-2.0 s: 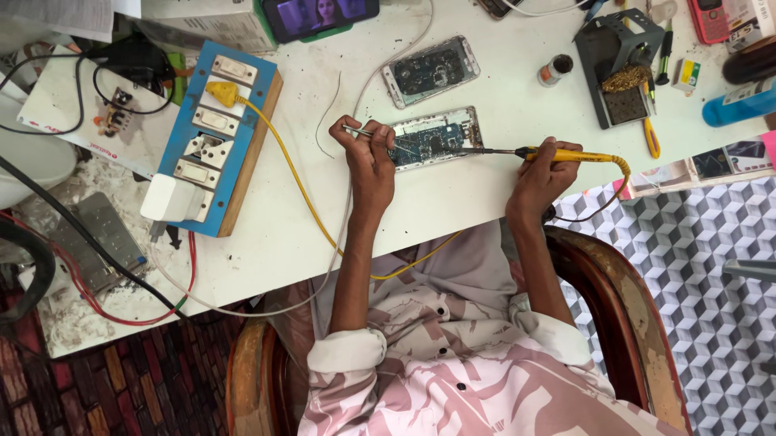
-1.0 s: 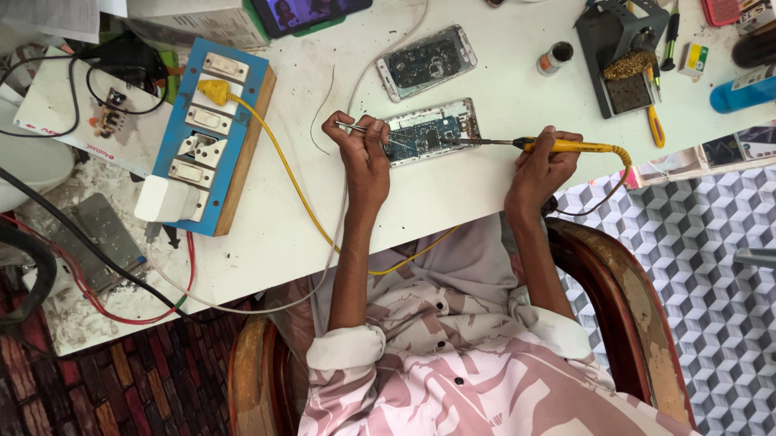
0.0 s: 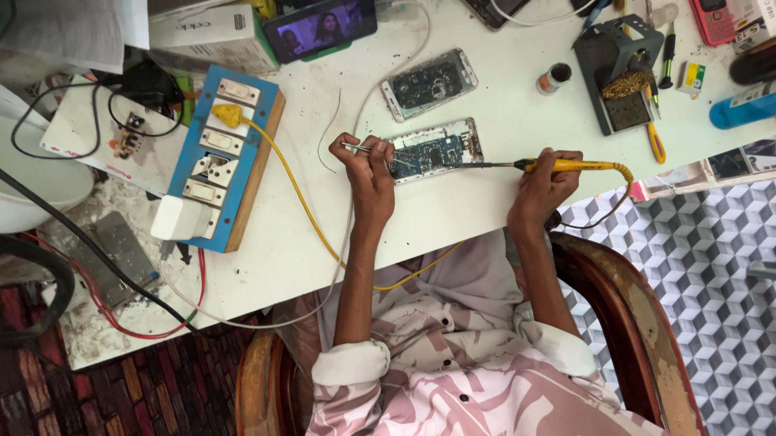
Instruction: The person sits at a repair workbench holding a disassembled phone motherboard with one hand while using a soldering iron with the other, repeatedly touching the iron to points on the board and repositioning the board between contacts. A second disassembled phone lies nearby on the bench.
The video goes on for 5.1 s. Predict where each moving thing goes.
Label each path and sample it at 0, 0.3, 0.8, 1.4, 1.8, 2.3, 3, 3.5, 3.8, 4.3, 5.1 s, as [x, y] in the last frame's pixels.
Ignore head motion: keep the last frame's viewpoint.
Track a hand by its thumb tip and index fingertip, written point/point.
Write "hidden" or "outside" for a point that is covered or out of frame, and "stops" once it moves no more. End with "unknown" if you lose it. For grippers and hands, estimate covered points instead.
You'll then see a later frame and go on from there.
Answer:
yellow soldering iron: [537, 166] [536, 165] [536, 158] [544, 149] [544, 148] [569, 148] [562, 175] [531, 156] [527, 155] [539, 164] [643, 38]
left hand: [380, 143]/[364, 142] [378, 142]/[364, 139] [376, 144]/[361, 132] [373, 148]/[358, 126] [372, 140]/[356, 126] [371, 143]/[357, 130] stops
right hand: [551, 148]/[550, 160] [549, 148]/[547, 160] [556, 141]/[547, 155] [545, 141]/[546, 132] [542, 143]/[540, 145] [578, 148]/[567, 151] [569, 159]/[563, 176] [541, 141]/[536, 155] [532, 141]/[527, 155] [551, 148]/[545, 160] [642, 19]/[645, 28]

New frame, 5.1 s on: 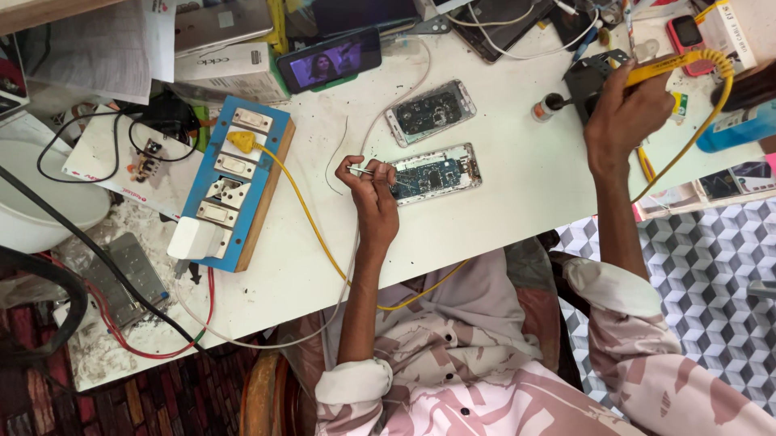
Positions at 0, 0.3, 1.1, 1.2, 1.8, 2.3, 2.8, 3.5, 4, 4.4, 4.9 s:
yellow soldering iron: [633, 76] [628, 66] [695, 100] [648, 133] [526, 181] [528, 179] [527, 179] [528, 180] [522, 187] stops
left hand: [382, 166]/[370, 161] [381, 163]/[369, 159] [379, 164]/[367, 161] [379, 164]/[368, 161] [379, 164]/[368, 161] [378, 162]/[366, 159] [377, 161]/[366, 157] [376, 161]/[366, 159] [377, 164]/[364, 158] [374, 163]/[362, 158] [364, 156]/[361, 154]
right hand: [631, 60]/[634, 67] [619, 55]/[627, 58] [709, 86]/[692, 98] [660, 124]/[640, 137] [540, 166]/[532, 179] [539, 164]/[532, 177] [540, 165]/[532, 178] [536, 165]/[530, 176] [528, 170]/[525, 183] stops

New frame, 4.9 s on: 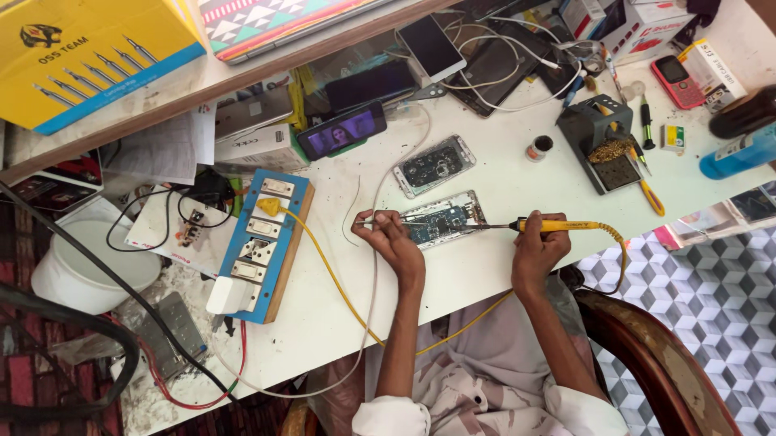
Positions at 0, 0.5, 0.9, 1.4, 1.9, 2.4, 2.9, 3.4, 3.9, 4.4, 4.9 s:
metal tweezers: [393, 223] [385, 218] [395, 224] [393, 222] [396, 205] [401, 218] [399, 220] stops
left hand: [380, 213]/[378, 211] [377, 207]/[367, 196] [389, 213]/[370, 195] [381, 208]/[368, 197] [382, 195]/[369, 185] [399, 213]/[385, 197] [398, 214]/[388, 205] [399, 213]/[385, 201] [397, 214]/[374, 194] [394, 214]/[378, 202] [394, 216]/[384, 211]

